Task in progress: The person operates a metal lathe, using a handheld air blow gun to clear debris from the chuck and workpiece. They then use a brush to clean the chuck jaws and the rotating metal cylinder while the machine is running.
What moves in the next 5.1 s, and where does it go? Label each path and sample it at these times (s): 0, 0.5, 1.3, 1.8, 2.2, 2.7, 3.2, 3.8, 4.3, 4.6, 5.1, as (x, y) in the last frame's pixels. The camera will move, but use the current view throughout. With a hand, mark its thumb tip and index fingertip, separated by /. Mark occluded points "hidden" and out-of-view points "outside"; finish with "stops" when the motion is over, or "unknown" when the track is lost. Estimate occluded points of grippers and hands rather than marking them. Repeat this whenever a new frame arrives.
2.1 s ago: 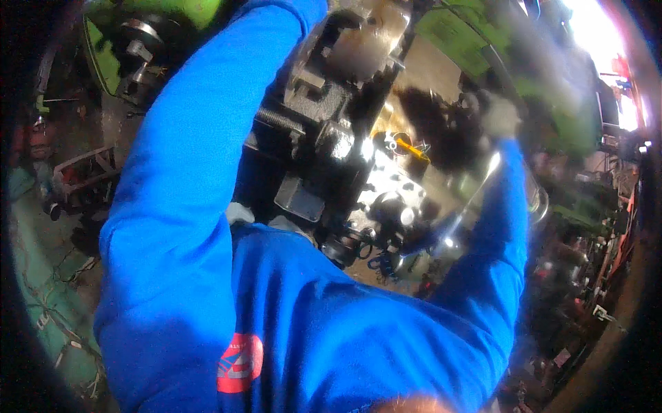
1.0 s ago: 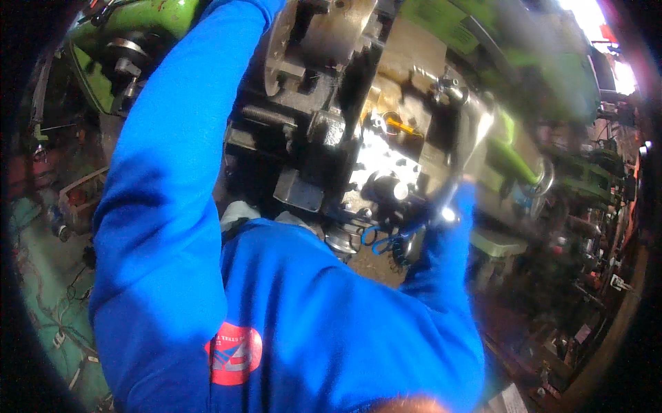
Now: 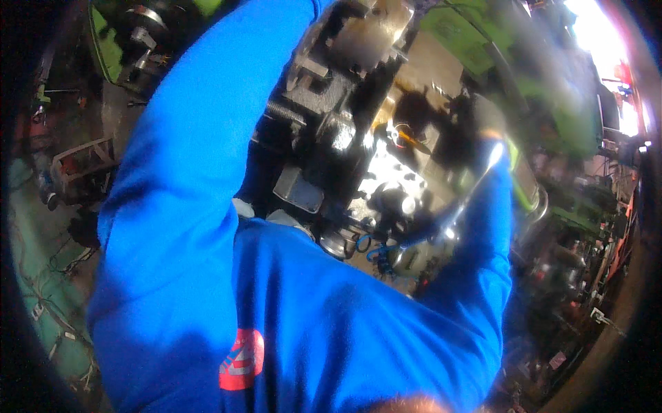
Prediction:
small threaded metal rod: (440, 90) (440, 90) (440, 90) (440, 90) (440, 90) (440, 90) (424, 104) (426, 101) (428, 97) stops
left hand: outside outside outside outside outside (423, 108)/(423, 90) (408, 108)/(417, 109) (414, 105)/(418, 101) (413, 105)/(420, 97) (417, 100)/(421, 90) (420, 107)/(429, 104)
right hand: (460, 106)/(465, 103) (460, 102)/(460, 100) (456, 101)/(460, 96) (483, 103)/(490, 101) (503, 128)/(508, 135) (512, 136)/(509, 141) (513, 138)/(512, 143) stops

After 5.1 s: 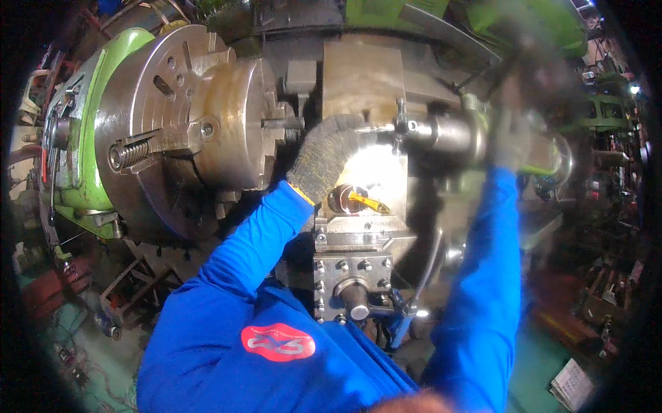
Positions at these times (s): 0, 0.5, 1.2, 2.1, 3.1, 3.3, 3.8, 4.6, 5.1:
small threaded metal rod: (373, 129) (367, 135) (367, 151) (363, 152) (351, 154) stops
left hand: (363, 151)/(373, 140) (367, 148)/(370, 133) (372, 163)/(382, 152) (371, 158)/(377, 156) (358, 158)/(360, 155) (359, 154)/(360, 156) (347, 142)/(349, 146) (349, 146)/(353, 142) (349, 148)/(350, 143)

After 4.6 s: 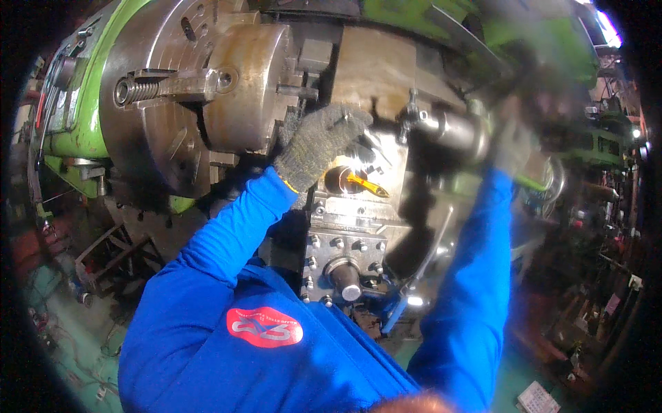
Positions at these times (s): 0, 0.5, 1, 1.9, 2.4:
small threaded metal rod: (363, 130) (363, 132) (360, 138) (346, 137) (265, 224)
left hand: (360, 125)/(362, 123) (358, 128)/(359, 124) (357, 130)/(362, 128) (357, 147)/(351, 143) (253, 214)/(240, 207)
right hand: (510, 116)/(512, 119) (510, 117)/(511, 122) (511, 117)/(514, 122) (511, 122)/(511, 127) (500, 109)/(499, 115)

